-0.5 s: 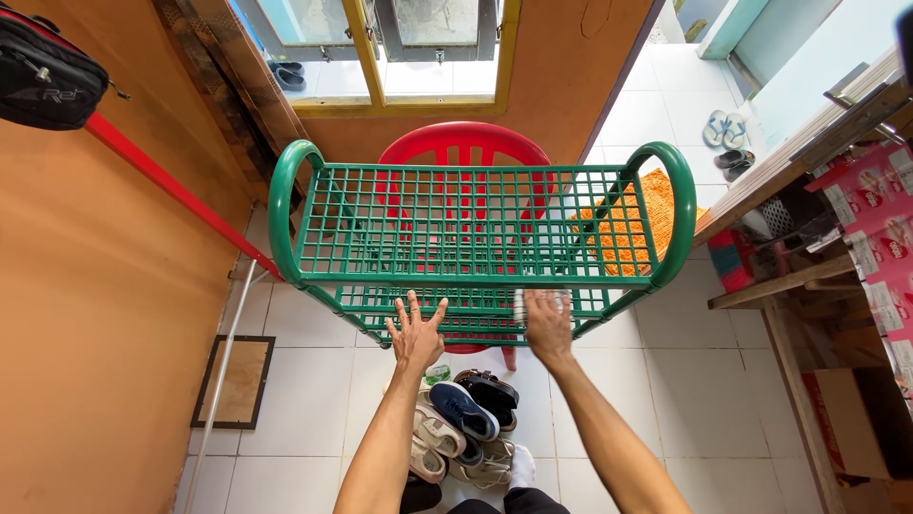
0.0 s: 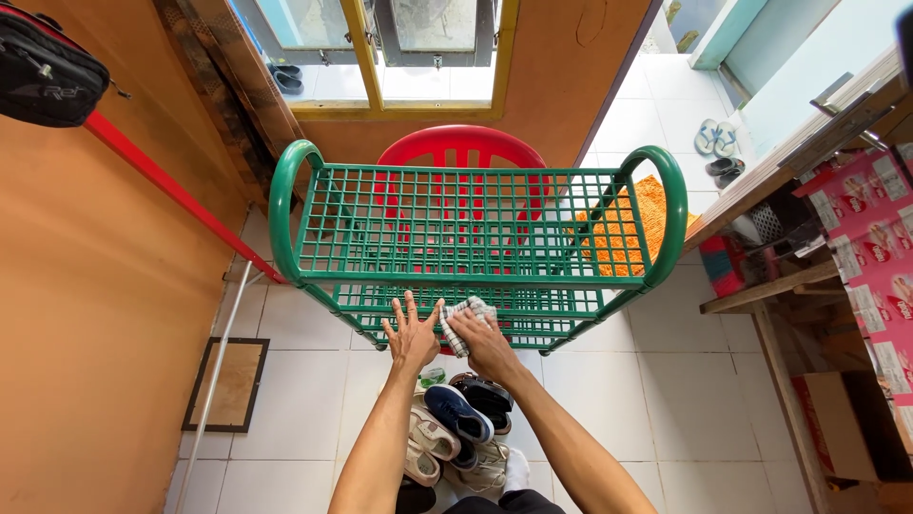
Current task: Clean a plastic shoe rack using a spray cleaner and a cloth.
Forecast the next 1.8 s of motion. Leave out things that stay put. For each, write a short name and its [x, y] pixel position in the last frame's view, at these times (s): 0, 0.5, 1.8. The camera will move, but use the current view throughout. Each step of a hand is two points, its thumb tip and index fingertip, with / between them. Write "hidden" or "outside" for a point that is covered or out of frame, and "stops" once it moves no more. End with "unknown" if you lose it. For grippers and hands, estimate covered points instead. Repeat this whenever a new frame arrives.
white checkered cloth: [465, 321] [500, 343] [551, 368]
left hand: [427, 336]/[441, 299] [432, 335]/[438, 294] [545, 387]/[533, 358]
right hand: [475, 344]/[451, 315] [504, 348]/[495, 322] [571, 360]/[560, 351]

